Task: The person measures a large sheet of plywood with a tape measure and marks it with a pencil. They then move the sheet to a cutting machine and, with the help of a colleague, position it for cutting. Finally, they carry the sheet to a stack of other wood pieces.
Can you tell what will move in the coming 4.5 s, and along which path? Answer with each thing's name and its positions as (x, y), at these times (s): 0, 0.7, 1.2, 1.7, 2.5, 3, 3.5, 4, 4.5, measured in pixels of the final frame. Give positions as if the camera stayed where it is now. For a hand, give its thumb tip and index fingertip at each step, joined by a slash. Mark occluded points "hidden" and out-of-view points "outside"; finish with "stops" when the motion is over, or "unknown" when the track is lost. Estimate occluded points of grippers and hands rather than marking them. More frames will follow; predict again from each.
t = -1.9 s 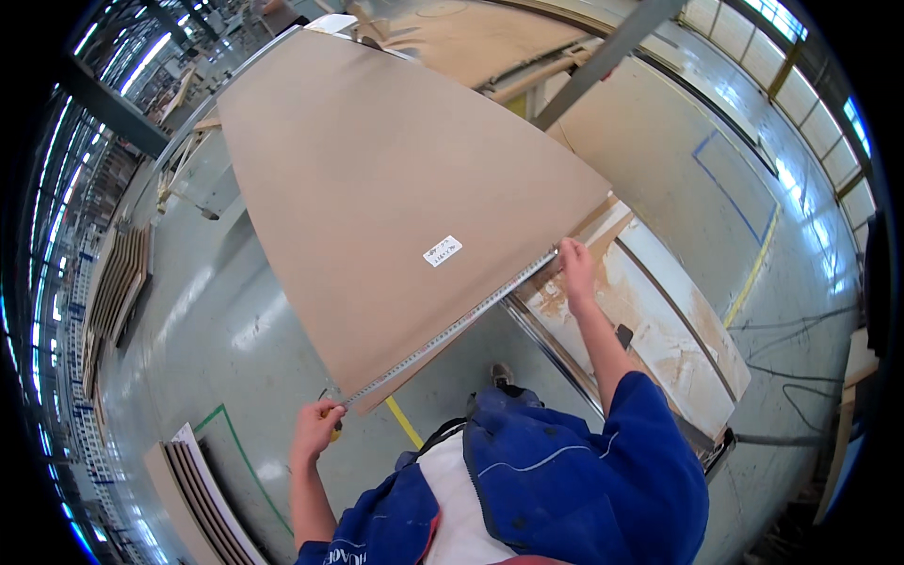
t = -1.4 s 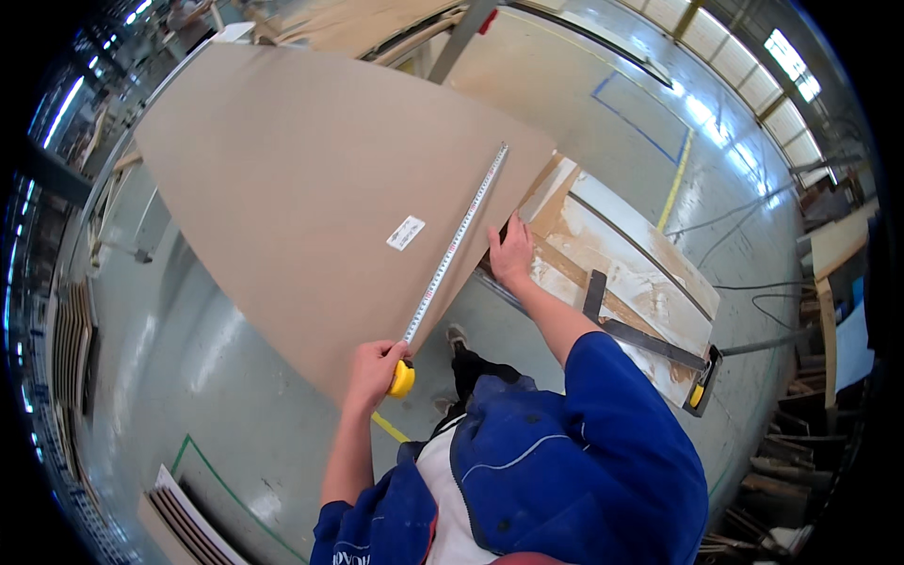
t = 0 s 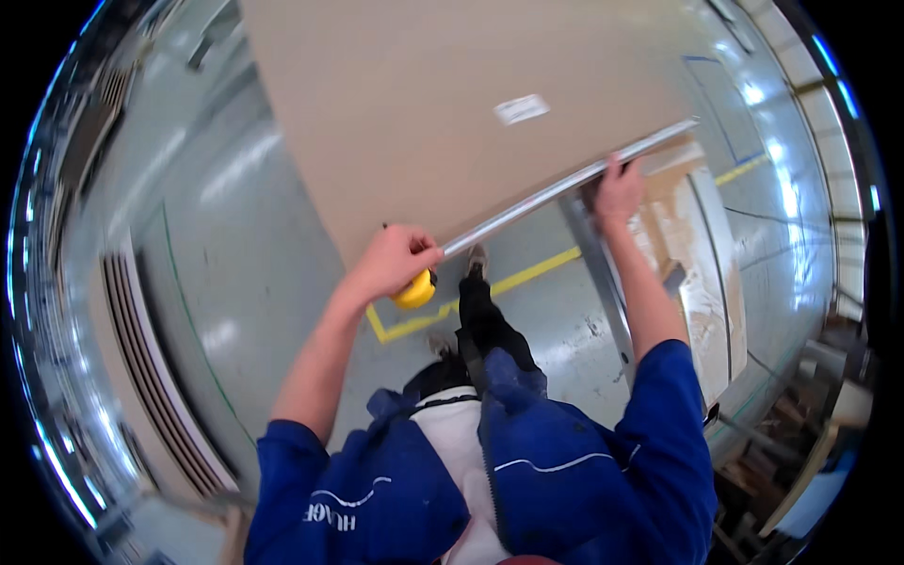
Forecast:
yellow tape measure: (414, 290) (372, 339) (380, 345) (354, 368) (379, 363) stops
left hand: (437, 256)/(432, 262) (381, 300)/(382, 306) (380, 299)/(383, 302) (366, 337)/(368, 335) (395, 328)/(397, 329) (398, 321)/(401, 321) (395, 321)/(402, 317) (393, 324)/(405, 316) (389, 325)/(402, 313)
right hand: (610, 154)/(624, 153) (622, 153)/(634, 149) (625, 164)/(643, 158) (412, 318)/(406, 278) (508, 262)/(515, 255) (507, 259)/(515, 255) (500, 267)/(507, 260) (426, 319)/(440, 297) (417, 318)/(435, 295)

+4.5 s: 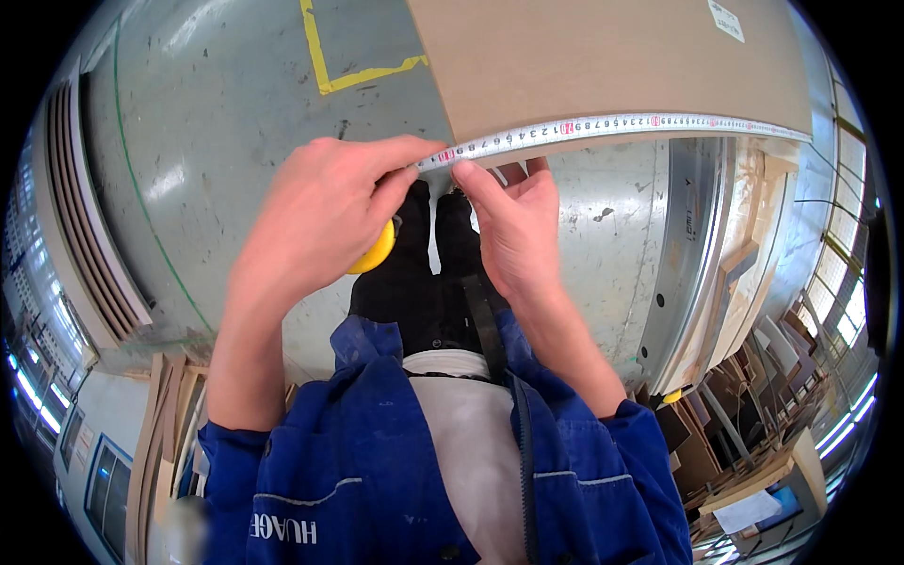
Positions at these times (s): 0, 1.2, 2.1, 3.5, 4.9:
yellow tape measure: (373, 246) (353, 264) (327, 250) (324, 243) (323, 227)
left hand: (402, 173)/(431, 151) (376, 193)/(404, 165) (343, 182)/(358, 160) (338, 176)/(340, 167) (346, 163)/(353, 149)
right hand: (462, 167)/(491, 128) (537, 152)/(541, 125) (448, 165)/(500, 124) (524, 141)/(514, 121) (517, 148)/(512, 126)

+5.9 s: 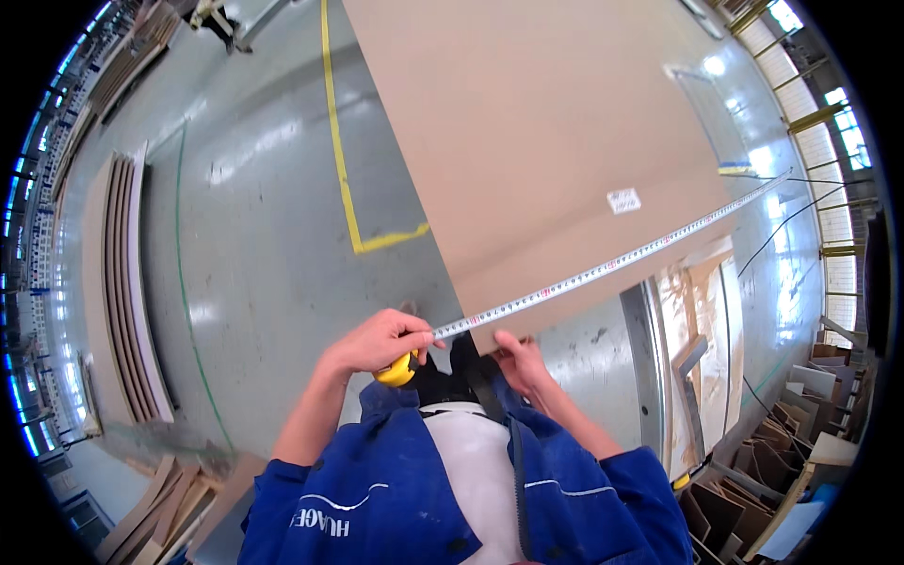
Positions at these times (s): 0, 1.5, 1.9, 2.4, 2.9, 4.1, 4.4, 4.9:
yellow tape measure: (397, 370) (260, 128) (256, 67) (274, 16) outside stops
left hand: (432, 337)/(439, 348) (238, 66)/(247, 68) (248, 16)/(254, 20) outside outside stops
right hand: (497, 334)/(500, 316) outside outside outside outside outside stops

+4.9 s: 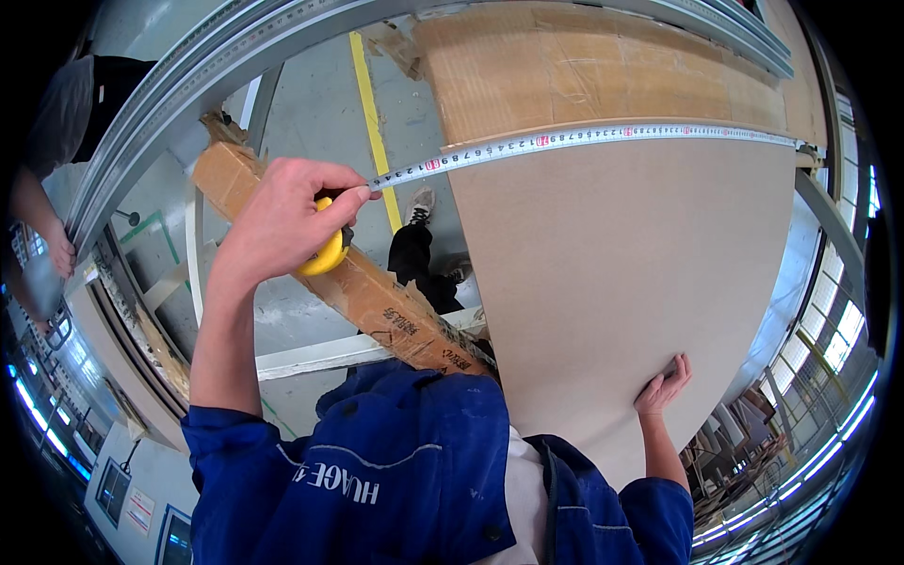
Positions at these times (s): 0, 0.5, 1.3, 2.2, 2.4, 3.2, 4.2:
yellow tape measure: (323, 247) (324, 233) (414, 462) (490, 517) (518, 518) (474, 541) (474, 541)
large brown plywood sheet: (614, 332) (614, 332) (614, 332) (614, 332) (614, 332) (601, 390) (637, 358)
left hand: (363, 192)/(364, 199) (360, 192)/(357, 193) (449, 471)/(459, 455) (511, 500)/(513, 489) (535, 496)/(541, 484) (520, 457)/(512, 438) (573, 454)/(575, 441)
right hand: (660, 374)/(679, 355) (660, 371)/(677, 353) (616, 381)/(639, 369) (525, 496)/(546, 500) (526, 500)/(545, 504) (534, 516)/(533, 509) (588, 495)/(593, 483)

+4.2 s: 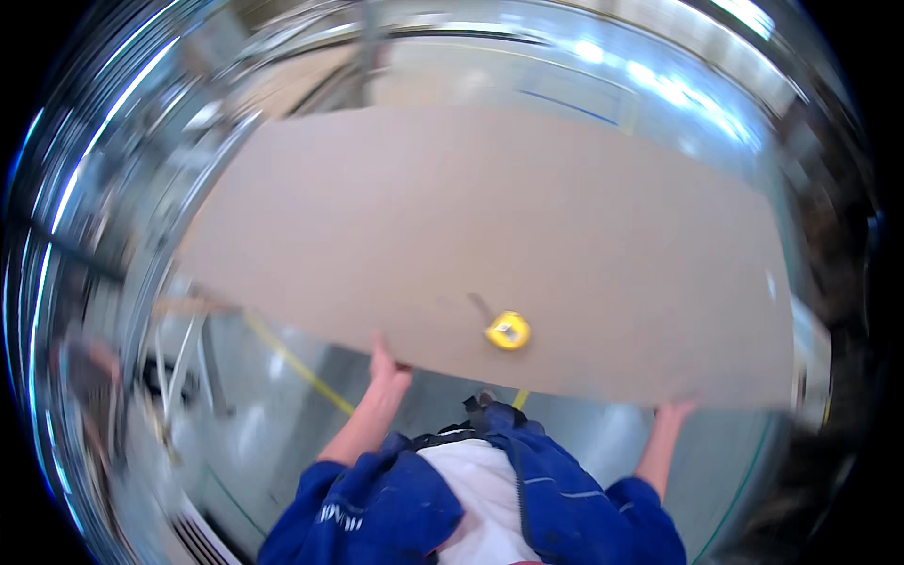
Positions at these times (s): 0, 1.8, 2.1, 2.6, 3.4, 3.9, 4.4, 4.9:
large brown plywood sheet: (487, 247) (303, 443) (315, 443) (384, 460) (354, 435) (298, 398) (258, 346) (235, 370)
left hand: (379, 332)/(393, 329) (280, 516)/(285, 506) (281, 538)/(288, 525) (314, 555)/(327, 539) (303, 547)/(319, 536) (274, 528)/(289, 516) (252, 487)/(263, 475) (262, 475)/(275, 462)

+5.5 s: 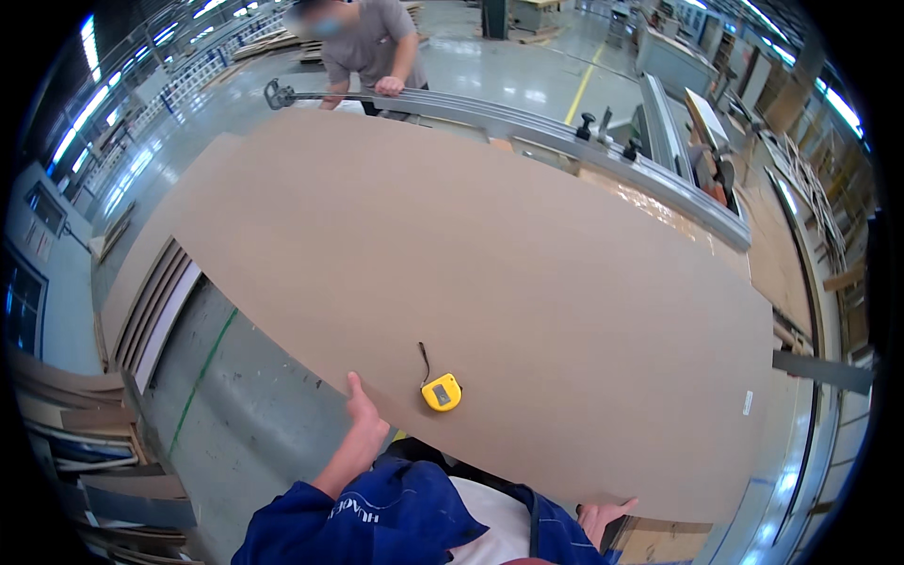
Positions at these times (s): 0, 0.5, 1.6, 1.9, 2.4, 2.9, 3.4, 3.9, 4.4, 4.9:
large brown plywood sheet: (473, 290) (463, 260) (445, 249) (445, 238) (440, 233) (447, 225) (446, 221) (424, 219) (423, 222) (445, 226)
left hand: (350, 373)/(371, 374) (354, 352)/(376, 359) (301, 323)/(325, 325) (310, 321)/(333, 321) (309, 306)/(334, 306) (304, 290)/(330, 295) (308, 294)/(326, 303) (311, 293)/(327, 309) (310, 294)/(323, 308) (304, 288)/(321, 294)
right hand: (637, 498)/(625, 472) (651, 460)/(631, 441) (668, 460)/(646, 443) (675, 450)/(654, 438) (673, 447)/(653, 435) (664, 443)/(644, 424) (662, 443)/(642, 427) (660, 412)/(639, 402) (657, 412)/(637, 402) (658, 439)/(641, 423)

